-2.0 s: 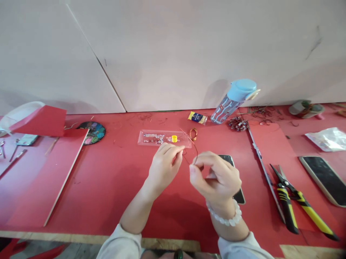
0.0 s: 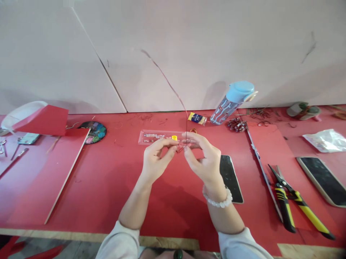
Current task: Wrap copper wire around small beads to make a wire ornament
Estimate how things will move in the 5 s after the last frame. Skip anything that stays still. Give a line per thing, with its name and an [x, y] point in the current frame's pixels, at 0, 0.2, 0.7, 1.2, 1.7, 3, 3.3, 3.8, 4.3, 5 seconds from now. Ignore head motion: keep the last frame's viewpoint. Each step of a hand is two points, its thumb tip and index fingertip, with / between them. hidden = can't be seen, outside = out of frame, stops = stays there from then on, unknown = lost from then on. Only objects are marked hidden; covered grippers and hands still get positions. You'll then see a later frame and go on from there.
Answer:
red copper wire with small bead: [182, 147] [180, 147] [180, 147] [179, 147] [180, 145] [177, 148] [181, 151] [181, 151] [186, 152] [188, 159]
left hand: [176, 147]/[178, 145] [175, 147]/[178, 145] [177, 146]/[179, 144] [174, 147]/[178, 147] [175, 146]/[180, 146] [171, 143]/[169, 140] [177, 149]/[179, 146] [175, 148]/[181, 148] [180, 157]/[188, 158] [181, 159]/[187, 159]
right hand: [186, 146]/[183, 137] [187, 146]/[181, 145] [186, 145]/[182, 147] [184, 148]/[181, 142] [181, 148]/[183, 145] [184, 149]/[182, 147] [182, 150]/[180, 152] [180, 157]/[178, 145] [198, 148]/[188, 156] [211, 147]/[203, 160]

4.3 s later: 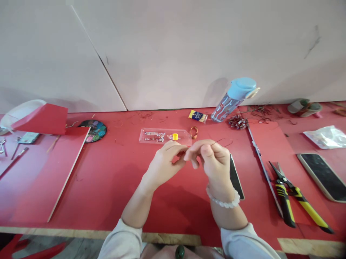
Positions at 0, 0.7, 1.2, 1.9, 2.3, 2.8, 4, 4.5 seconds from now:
red copper wire with small bead: [188, 149] [190, 157] [196, 158] [187, 155] [187, 160] [171, 142] [182, 158] [181, 157]
left hand: [182, 154]/[190, 156] [183, 156]/[189, 157] [190, 161]/[196, 160] [182, 155]/[186, 158] [184, 158]/[188, 158] [167, 144]/[173, 144] [182, 159]/[183, 159] [179, 157]/[184, 155]
right hand: [201, 144]/[190, 153] [214, 144]/[206, 157] [219, 137]/[215, 156] [216, 136]/[217, 154] [227, 158]/[222, 183] [203, 152]/[198, 144] [188, 161]/[185, 162] [186, 166]/[178, 166]

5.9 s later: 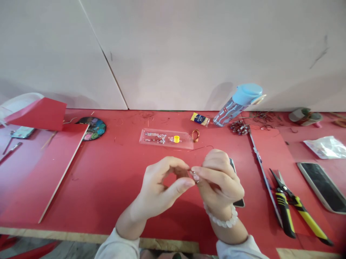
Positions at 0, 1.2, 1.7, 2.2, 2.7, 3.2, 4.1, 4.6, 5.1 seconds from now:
red copper wire with small bead: [194, 175] [194, 175] [191, 176] [193, 169] [189, 170] [185, 165] [191, 157] [185, 158] [179, 157]
left hand: [194, 180]/[188, 173] [187, 176]/[193, 179] [183, 172]/[186, 177] [195, 175]/[197, 171] [189, 162]/[184, 182] [184, 157]/[178, 179] [186, 156]/[191, 155] [183, 159]/[182, 159] [179, 156]/[175, 154]
right hand: [195, 170]/[191, 174] [189, 171]/[192, 177] [194, 171]/[194, 171] [198, 170]/[195, 172] [197, 170]/[191, 173] [190, 164]/[185, 170] [192, 157]/[191, 161] [190, 152]/[190, 148] [211, 134]/[207, 149]

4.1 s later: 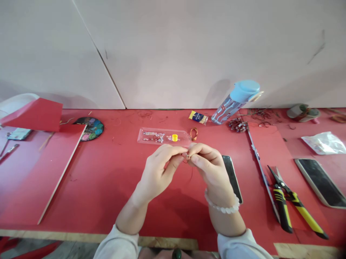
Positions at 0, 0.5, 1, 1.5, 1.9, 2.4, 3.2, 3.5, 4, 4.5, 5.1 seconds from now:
red copper wire with small bead: [187, 155] [182, 157] [176, 156] [158, 141] [179, 157] [183, 163] [182, 158] [176, 154] [176, 154] [183, 153] [183, 150]
left hand: [183, 155]/[188, 154] [179, 158]/[178, 158] [175, 155]/[171, 153] [153, 142]/[151, 138] [178, 157]/[175, 153] [183, 163]/[184, 160] [181, 160]/[181, 157] [173, 152]/[175, 148] [175, 154]/[175, 150] [177, 153]/[183, 156] [178, 151]/[184, 155]
right hand: [188, 155]/[187, 159] [186, 150]/[187, 147] [207, 132]/[204, 147] [180, 163]/[185, 173] [225, 124]/[215, 144] [223, 127]/[225, 143] [188, 139]/[184, 155] [186, 155]/[194, 176] [187, 162]/[182, 161] [182, 163]/[182, 149] [187, 151]/[184, 155]

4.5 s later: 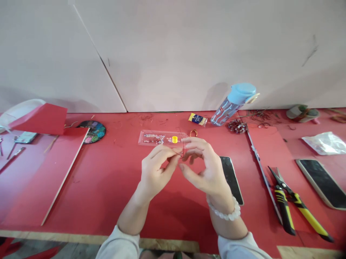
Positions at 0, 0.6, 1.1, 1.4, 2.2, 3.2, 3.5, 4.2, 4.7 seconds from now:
left hand: [176, 153]/[182, 156] [177, 152]/[183, 156] [177, 152]/[184, 153] [169, 145]/[174, 144] [173, 152]/[179, 151] [180, 155]/[185, 156] [176, 153]/[180, 152] [175, 154]/[178, 152] [180, 154]/[183, 152]
right hand: [181, 163]/[181, 150] [185, 152]/[183, 156] [186, 154]/[185, 159] [218, 159]/[217, 167] [180, 151]/[188, 163] [189, 155]/[188, 162] [184, 159]/[181, 161] [185, 169]/[184, 159] [186, 163]/[188, 173]

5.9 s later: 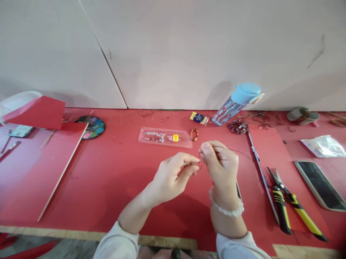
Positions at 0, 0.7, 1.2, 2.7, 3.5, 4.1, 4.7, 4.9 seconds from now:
red copper wire with small bead: [200, 163] [186, 150] [183, 165] [160, 163] [187, 160] [191, 168] [190, 170] [190, 170]
left hand: [195, 165]/[199, 165] [181, 154]/[184, 153] [179, 166]/[185, 163] [156, 178]/[154, 174] [182, 165]/[186, 162] [189, 175]/[192, 172] [184, 178]/[189, 174] [185, 177]/[189, 175]
right hand: [202, 143]/[198, 155] [194, 151]/[195, 162] [188, 147]/[184, 147] [172, 168]/[180, 174] [210, 126]/[207, 136] [206, 128]/[202, 135] [204, 128]/[201, 136] [201, 129]/[201, 139]

